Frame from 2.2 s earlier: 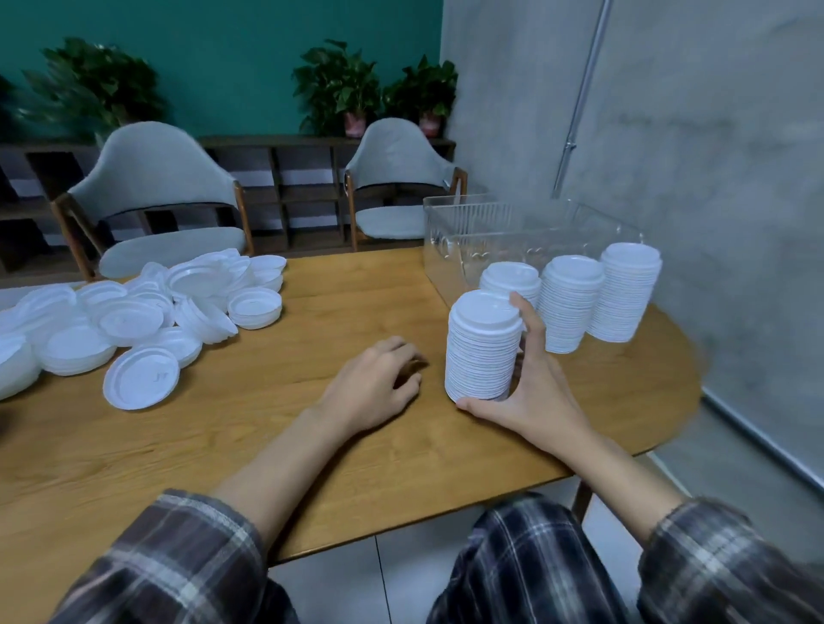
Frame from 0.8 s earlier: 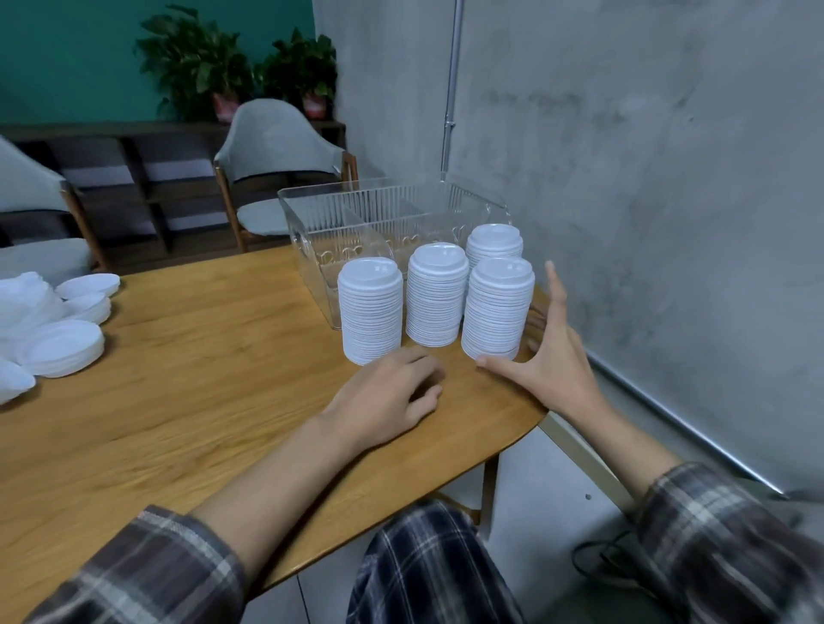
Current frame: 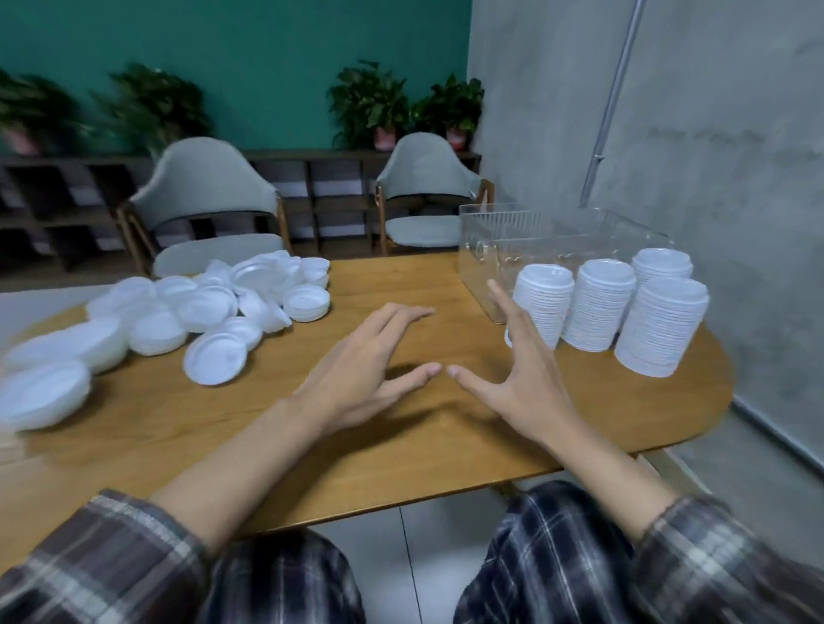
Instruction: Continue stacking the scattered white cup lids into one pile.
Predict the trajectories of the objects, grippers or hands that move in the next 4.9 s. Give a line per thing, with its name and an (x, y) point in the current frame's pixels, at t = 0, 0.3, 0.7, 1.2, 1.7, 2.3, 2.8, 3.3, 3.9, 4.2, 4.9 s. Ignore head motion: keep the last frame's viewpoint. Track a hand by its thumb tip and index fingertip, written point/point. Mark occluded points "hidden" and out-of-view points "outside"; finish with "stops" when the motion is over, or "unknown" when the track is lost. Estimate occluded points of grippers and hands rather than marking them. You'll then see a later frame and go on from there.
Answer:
short stack of white cup lids: (264, 311) (264, 311) (264, 311) (257, 315) (306, 322) (334, 324) (332, 329) (339, 321) stops
white cup lid: hidden hidden hidden hidden hidden (294, 322) (305, 317) (327, 336) (336, 340) (344, 342) (349, 343)
left hand: (437, 361)/(432, 308) (299, 353)/(287, 309) (230, 372)/(201, 329) (246, 363)/(225, 319) (317, 340)/(303, 299) (318, 336)/(299, 296) (330, 334)/(309, 288) (351, 359)/(334, 319) (350, 350)/(335, 323) (363, 356)/(341, 331) (358, 355)/(342, 338)
right hand: (451, 368)/(491, 281) (330, 348)/(351, 271) (249, 347)/(256, 308) (250, 326)/(254, 304) (305, 332)/(308, 321) (340, 342)/(341, 312) (347, 363)/(331, 318) (347, 364)/(344, 320) (346, 372)/(343, 317) (347, 374)/(341, 327) (352, 372)/(344, 324)

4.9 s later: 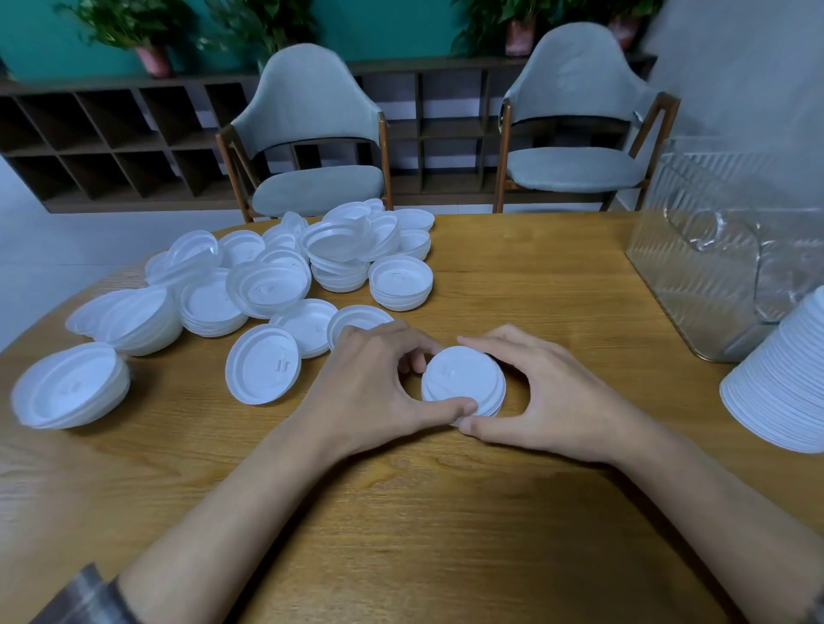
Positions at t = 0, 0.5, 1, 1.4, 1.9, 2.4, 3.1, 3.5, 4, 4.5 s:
white cup lid: (359, 327) (359, 327) (378, 337) (410, 336) (427, 332) (442, 327) (440, 353) (449, 367) stops
white cup lid: (263, 364) (263, 364) (263, 364) (263, 364) (263, 364) (263, 364) (263, 364) (263, 364) (263, 364) (280, 353)
left hand: (475, 406)/(451, 362) (455, 396)/(445, 347) (405, 362)/(390, 311) (413, 318)/(417, 335) (419, 354)/(426, 319) (444, 363)/(434, 356) (402, 350)/(421, 309) (417, 360)/(435, 348) (408, 353)/(398, 330) (323, 378)/(315, 320)
right hand: (461, 425)/(456, 335) (462, 425)/(457, 338) (455, 419)/(456, 328) (451, 416)/(454, 344) (450, 412)/(453, 340) (451, 413)/(452, 343) (451, 418)/(461, 308) (450, 423)/(454, 322) (453, 418)/(456, 327) (454, 418)/(454, 333)

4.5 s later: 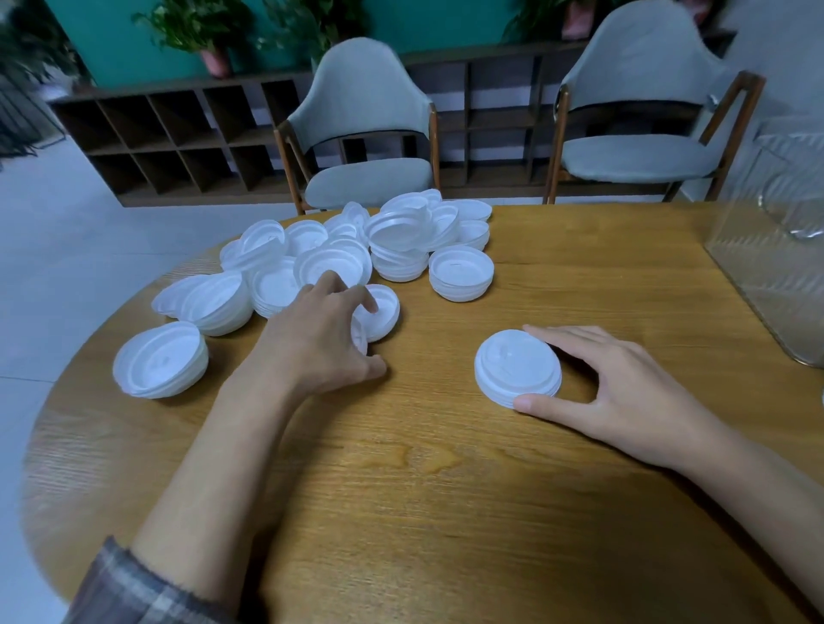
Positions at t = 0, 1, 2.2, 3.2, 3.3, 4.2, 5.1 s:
white cup lid: (350, 337) (498, 348) (510, 364) (510, 364) (510, 364) hidden hidden
white cup lid: (376, 311) (376, 311) (376, 311) (406, 302) (412, 302) (504, 354) (512, 360)
left hand: (387, 364)/(379, 308) (528, 381)/(502, 296) (502, 399)/(506, 324) (412, 331)/(421, 306) (421, 328)/(421, 305) (474, 340)/(484, 330) (536, 392)/(504, 339)
right hand: (523, 409)/(521, 325) (508, 408)/(512, 334) (516, 413)/(515, 319) (517, 402)/(515, 315) (522, 396)/(520, 314) (500, 406)/(510, 318) (501, 417)/(516, 309)

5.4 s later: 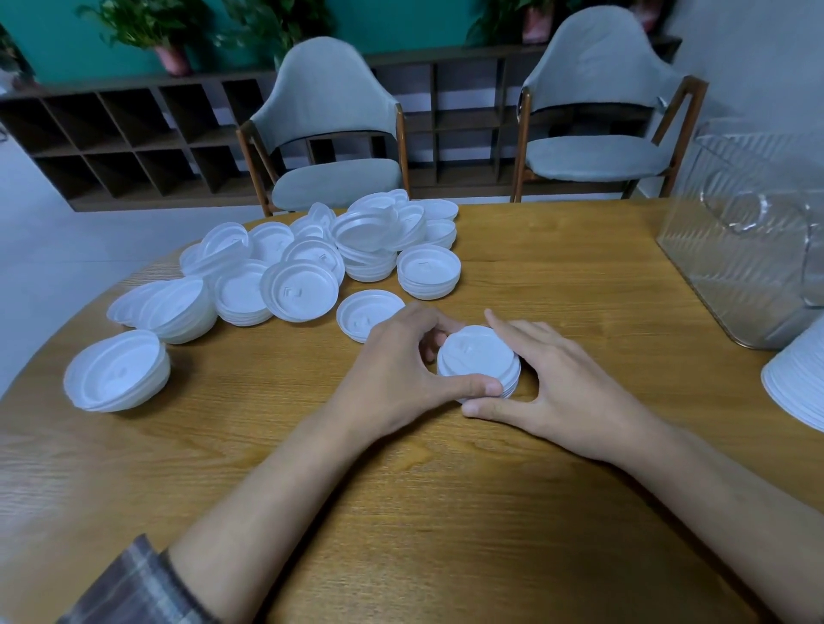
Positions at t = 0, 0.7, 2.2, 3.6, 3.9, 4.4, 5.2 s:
white cup lid: (369, 315) (378, 307) (470, 354) (503, 341) (503, 341) (503, 341) hidden
white cup lid: (429, 266) (429, 266) (429, 266) (419, 273) (424, 277) (467, 333) (491, 340)
left hand: (500, 389)/(472, 337) (379, 328)/(381, 325) (486, 376)/(470, 323) (411, 307)/(428, 286) (431, 295)/(423, 282) (443, 309)/(455, 275) (491, 364)/(492, 292)
right hand: (466, 409)/(484, 303) (469, 404)/(476, 325) (469, 410)/(478, 299) (478, 388)/(496, 300) (477, 384)/(497, 295) (479, 387)/(495, 286) (482, 388)/(495, 291)

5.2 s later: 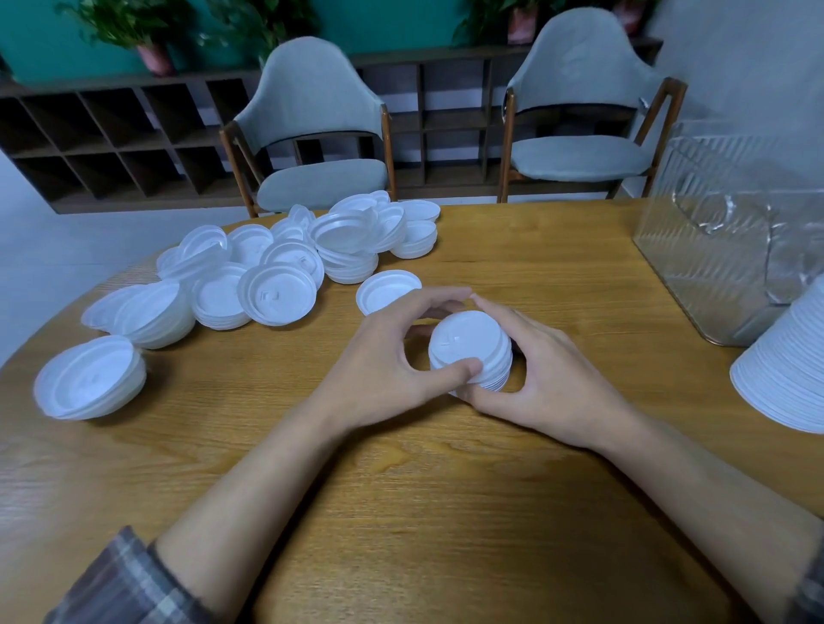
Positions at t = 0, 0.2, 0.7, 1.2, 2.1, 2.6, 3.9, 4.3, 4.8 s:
white cup lid: (388, 291) (388, 291) (388, 291) (391, 300) (422, 283) (470, 335) (475, 335) stops
left hand: (466, 365)/(467, 293) (474, 365)/(464, 292) (484, 367)/(469, 297) (423, 307)/(415, 282) (405, 287)/(397, 249) (478, 345)/(448, 321) (495, 359)/(459, 311) (498, 365)/(463, 321) (409, 328)/(406, 308)
right hand: (458, 389)/(472, 292) (462, 389)/(474, 288) (455, 391)/(483, 288) (452, 389)/(468, 294) (450, 384)/(476, 296) (451, 384)/(473, 299) (453, 382)/(489, 282) stops

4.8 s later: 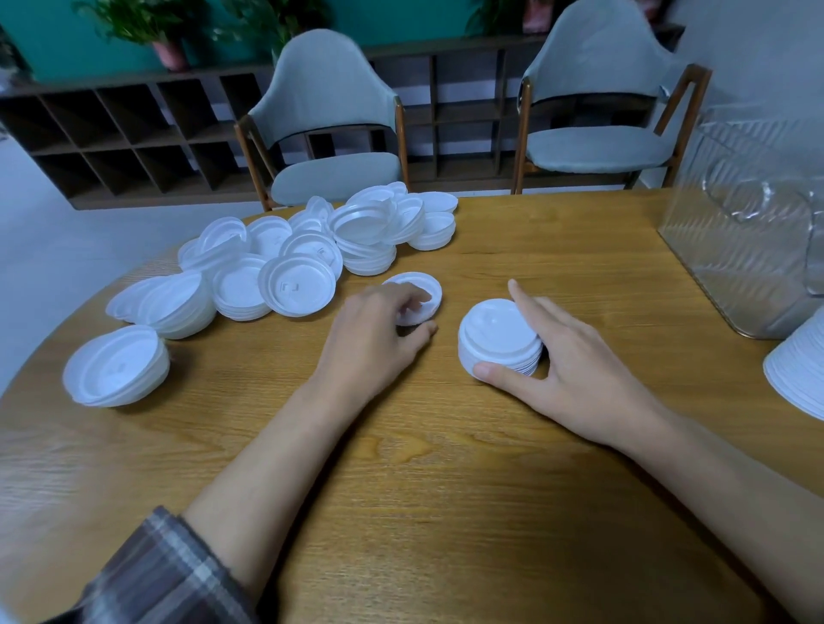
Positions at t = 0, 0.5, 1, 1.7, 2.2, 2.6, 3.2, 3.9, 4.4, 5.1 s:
white cup lid: (413, 297) (438, 278) (474, 304) (501, 323) (501, 326) (492, 317) stops
loose heap of white cup lids: (388, 224) (388, 224) (388, 224) (388, 224) (388, 224) (388, 224) (388, 224) (399, 226) (398, 240) (397, 303)
left hand: (430, 320)/(427, 299) (433, 298)/(429, 259) (444, 306)/(452, 270) (514, 351)/(488, 305) (490, 327)/(482, 306) (422, 299)/(428, 287) (405, 213)/(374, 170) (451, 186)/(422, 177) (446, 211)/(423, 219) (420, 251)/(419, 259)
right hand: (478, 368)/(511, 274) (481, 368)/(507, 276) (481, 369)/(510, 267) (482, 382)/(509, 264) (478, 376)/(499, 279) (473, 383)/(499, 282) (455, 359)/(481, 265) (459, 357)/(482, 265) (458, 357)/(482, 265) (488, 359)/(517, 270)

